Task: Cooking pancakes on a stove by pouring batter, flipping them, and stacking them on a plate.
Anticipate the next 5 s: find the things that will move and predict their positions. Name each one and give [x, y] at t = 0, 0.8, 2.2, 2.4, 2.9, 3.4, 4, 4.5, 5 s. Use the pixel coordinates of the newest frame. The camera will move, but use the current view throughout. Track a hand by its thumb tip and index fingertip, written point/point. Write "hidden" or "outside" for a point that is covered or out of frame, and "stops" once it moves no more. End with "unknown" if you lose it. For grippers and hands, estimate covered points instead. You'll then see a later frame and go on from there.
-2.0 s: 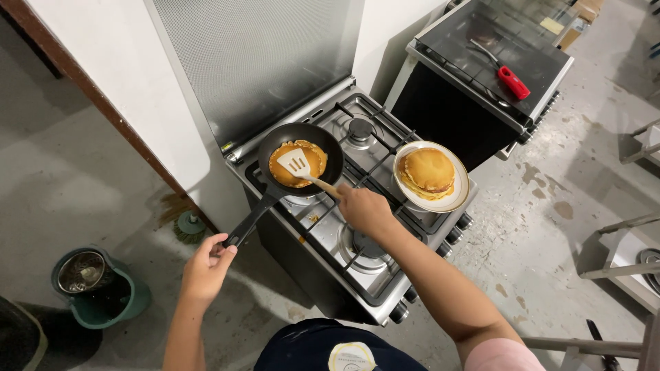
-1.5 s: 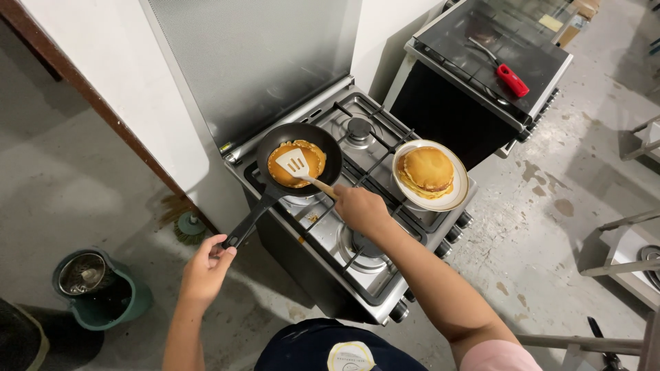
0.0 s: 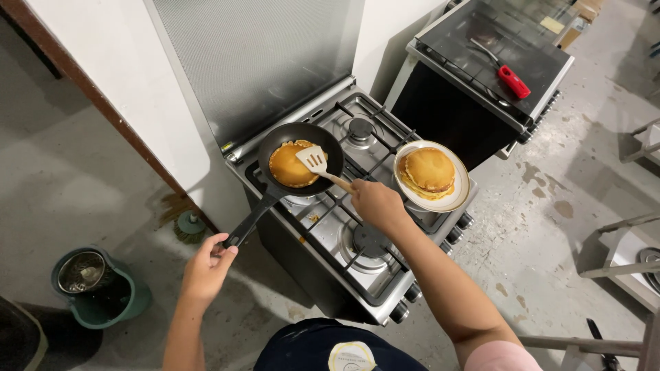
white slotted spatula with wooden handle: [330, 176] [323, 174] [309, 178] [310, 177] [321, 180] [329, 179] [334, 178] [339, 176] [316, 182]
left hand: [235, 249]/[226, 237] [234, 250]/[224, 239] [234, 239]/[229, 233] [237, 228]/[242, 232] [239, 227]/[246, 233] stops
right hand: [355, 195]/[353, 189] [352, 192]/[350, 185] [340, 198]/[338, 192] [342, 195]/[339, 190] [355, 200]/[352, 194] [362, 197]/[358, 190] [368, 195]/[363, 188] [370, 192]/[367, 186] [350, 202]/[346, 195]

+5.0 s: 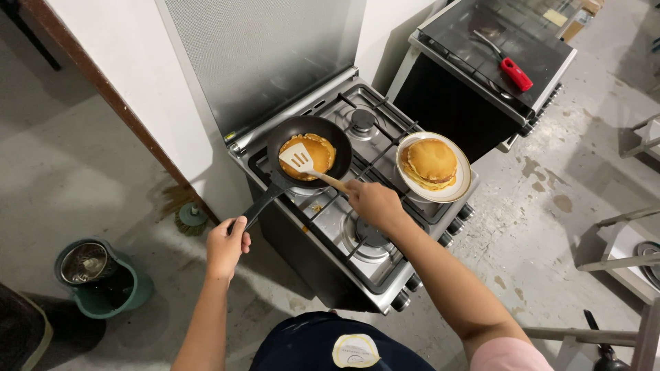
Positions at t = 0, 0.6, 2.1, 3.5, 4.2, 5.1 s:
black frying pan: [307, 155] [303, 158] [291, 170] [295, 161] [298, 161] [302, 159]
white slotted spatula with wooden handle: [318, 174] [355, 164] [346, 152] [324, 179] [358, 171] [338, 173]
golden-brown pancake: [308, 157] [308, 157] [295, 155] [300, 161] [300, 161] [309, 147]
right hand: [352, 194]/[348, 187] [370, 145]/[378, 147] [383, 143]/[382, 148] [365, 201]/[362, 190] [370, 171]/[389, 161] [363, 200]/[366, 190]

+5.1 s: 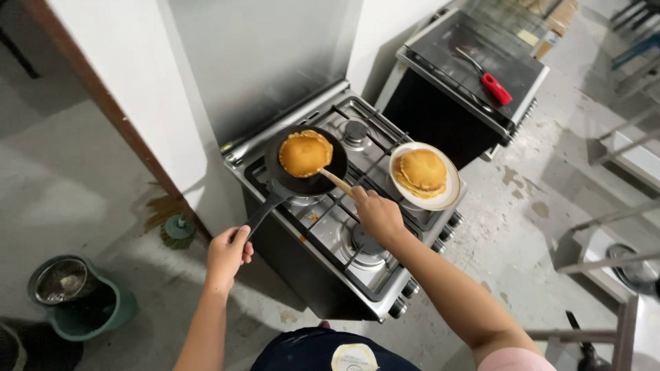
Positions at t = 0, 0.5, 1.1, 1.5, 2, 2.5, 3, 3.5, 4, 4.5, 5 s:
white slotted spatula with wooden handle: [333, 179] [454, 185] [479, 170] [480, 169] [485, 188] [466, 201] [469, 219] outside outside outside outside
golden-brown pancake: [305, 154] [428, 152] [448, 156] [445, 150] [437, 162] [428, 163] stops
left hand: [246, 228]/[253, 235] [236, 220]/[238, 222] [232, 203]/[234, 204] [235, 193]/[235, 193] [242, 196]/[241, 195] [239, 200]/[239, 199] [275, 196]/[274, 194] [433, 288]/[429, 279] outside outside outside/[647, 351]
right hand: [357, 206]/[360, 196] [485, 209]/[485, 207] [512, 182]/[502, 176] [511, 182]/[503, 176] [519, 206]/[516, 198] [505, 224]/[506, 213] [515, 264]/[516, 248] outside outside outside outside

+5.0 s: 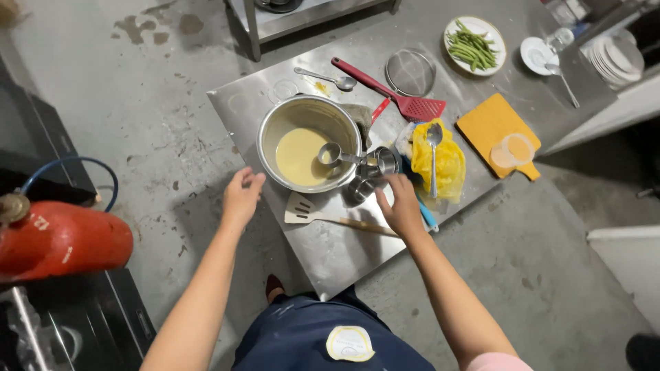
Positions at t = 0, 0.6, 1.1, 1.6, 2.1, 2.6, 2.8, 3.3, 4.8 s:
steel mixing bowl of batter: [308, 144] [324, 145] [314, 133] [148, 259] outside outside outside outside outside
set of steel measuring cups: [367, 168] [361, 171] [361, 140] [187, 208] [66, 345] outside outside outside outside
left hand: [262, 177]/[252, 171] [296, 167]/[300, 162] [295, 173]/[286, 162] [166, 311]/[150, 291] outside outside outside outside outside
right hand: [375, 197]/[380, 185] [367, 165]/[376, 163] [374, 128]/[373, 138] [194, 232]/[196, 215] outside outside outside outside outside

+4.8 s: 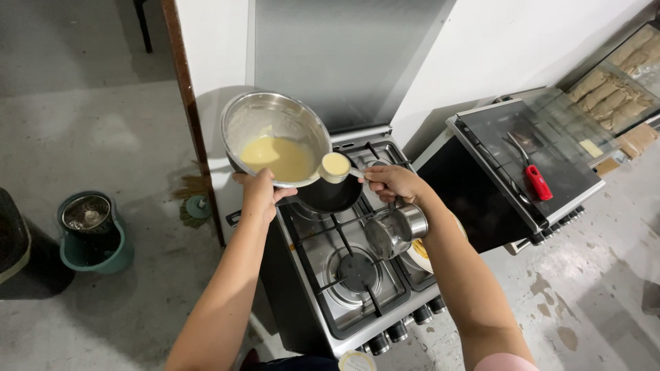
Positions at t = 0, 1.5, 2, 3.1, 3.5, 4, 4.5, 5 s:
steel mixing bowl of batter: [275, 139] [265, 140] [262, 143] [264, 147] [263, 147] [266, 149] [295, 157] [380, 171]
set of steel measuring cups: [386, 213] [423, 150] [428, 142] [421, 150] [405, 170] [379, 198] [391, 201] [438, 246]
left hand: [271, 173]/[239, 172] [258, 177]/[265, 171] [255, 179]/[264, 174] [256, 181]/[266, 175] [257, 180]/[266, 176] [258, 183]/[266, 175] [282, 190]/[285, 178] [354, 202]/[354, 182]
right hand: [368, 174]/[362, 181] [397, 148]/[386, 132] [401, 142]/[392, 126] [389, 150]/[380, 134] [374, 165]/[367, 151] [371, 161]/[371, 168] [391, 148]/[387, 163] [446, 193]/[443, 195]

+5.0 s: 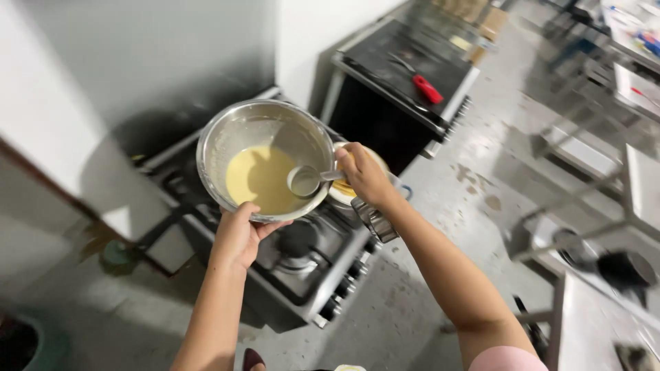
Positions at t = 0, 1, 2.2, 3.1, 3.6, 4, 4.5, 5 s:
steel mixing bowl of batter: [266, 161] [622, 337] [649, 346] [649, 346] [649, 346] hidden hidden hidden
set of steel measuring cups: [356, 203] outside outside outside outside hidden hidden hidden
left hand: [257, 203]/[249, 181] [567, 328]/[566, 329] [574, 311]/[538, 293] outside/[449, 369] outside outside [182, 315]/[179, 318] [133, 221]/[127, 218]
right hand: [339, 152]/[340, 154] outside outside outside outside/[435, 360] [346, 318]/[343, 304] [310, 251]/[307, 233] [303, 232]/[305, 212]

